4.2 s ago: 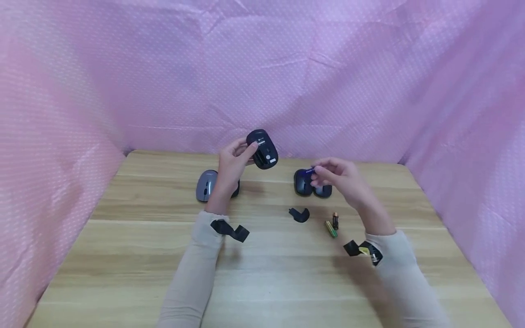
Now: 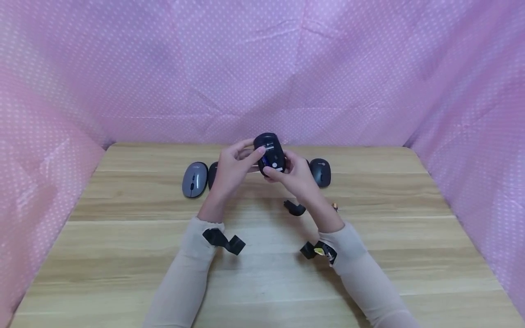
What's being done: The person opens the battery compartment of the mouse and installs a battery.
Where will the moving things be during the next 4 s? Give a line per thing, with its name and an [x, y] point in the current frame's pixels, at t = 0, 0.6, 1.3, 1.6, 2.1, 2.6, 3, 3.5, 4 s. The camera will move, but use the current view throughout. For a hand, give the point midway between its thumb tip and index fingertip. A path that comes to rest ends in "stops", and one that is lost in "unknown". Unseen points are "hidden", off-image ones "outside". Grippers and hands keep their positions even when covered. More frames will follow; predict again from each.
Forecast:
black wireless mouse with white sticker: [270, 153] [262, 153] [251, 150] [251, 150] [261, 155] [269, 154] [272, 153] [272, 154] [266, 154]
black curved battery cover: [294, 209] [294, 209] [294, 210] [294, 212] [280, 179] [277, 170] [273, 166] [273, 169] [267, 168]
blue AA battery: [266, 162] [258, 163] [248, 159] [248, 159] [258, 164] hidden hidden hidden hidden
left hand: [260, 144] [252, 143] [239, 140] [238, 139] [250, 145] [257, 145] [260, 145] [261, 146] [255, 144]
right hand: [264, 160] [272, 162] [295, 213] [296, 216] [279, 185] [280, 163] [277, 163] [276, 165] [272, 160]

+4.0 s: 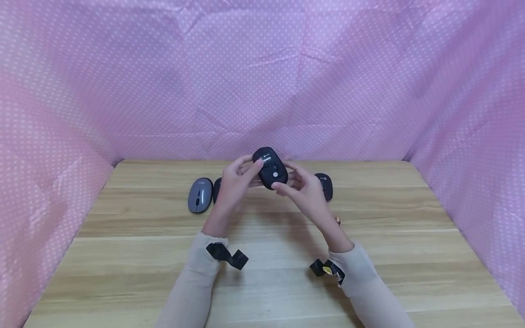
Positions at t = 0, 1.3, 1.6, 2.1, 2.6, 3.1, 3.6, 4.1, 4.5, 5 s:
black wireless mouse with white sticker: [270, 168] [278, 167] [279, 170] [277, 172] [279, 174] [279, 185] [279, 186] stops
left hand: [259, 159] [267, 164] [269, 168] [264, 160] [270, 170] [271, 182] [271, 182] [270, 187] [270, 187] [262, 176]
right hand: [275, 174] [284, 168] [284, 168] [287, 164] [287, 171] [284, 184] [284, 185] [281, 186] [279, 188] [278, 183]

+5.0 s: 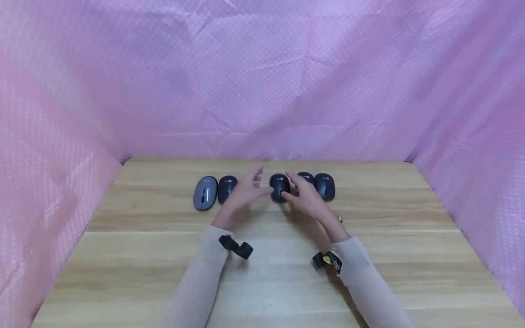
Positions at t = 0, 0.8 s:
left hand: [266, 175] [219, 187]
right hand: [282, 182] [230, 188]

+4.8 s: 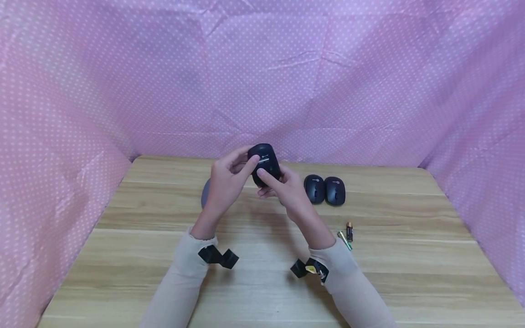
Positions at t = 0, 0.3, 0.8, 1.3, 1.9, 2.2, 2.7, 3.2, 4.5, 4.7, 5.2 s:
black wireless mouse: [264, 165] [264, 165] [265, 166] [262, 166] [256, 163] [248, 161] [250, 165] [249, 165] stops
black curved battery cover: [259, 180] [260, 181] [264, 186] [262, 187] [268, 192] [275, 201] [296, 228] stops
left hand: [255, 153] [256, 154] [255, 153] [253, 154] [245, 152] [236, 149] [238, 153] [237, 152] stops
right hand: [257, 171] [258, 171] [259, 172] [260, 176] [268, 184] [278, 197] [296, 219] [301, 222] [342, 217] [351, 223] [350, 232]

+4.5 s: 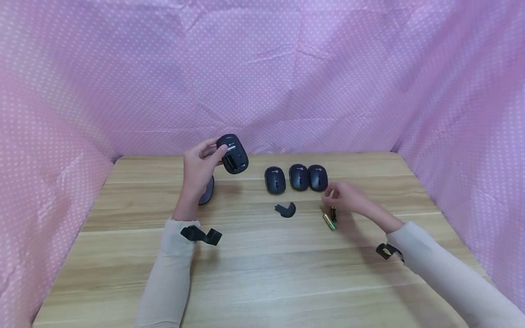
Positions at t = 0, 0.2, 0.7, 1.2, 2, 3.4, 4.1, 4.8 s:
black wireless mouse: [233, 154] [232, 154] [231, 154] [234, 155] [239, 156] [240, 151] [243, 151] [244, 151]
black and copper AA battery: [334, 214] [334, 214] [332, 214] [327, 206] [284, 177] [254, 166] [254, 167] [248, 162]
right hand: [324, 201] [332, 205] [332, 214] [327, 206] [283, 178] [250, 172] [250, 170] [248, 168]

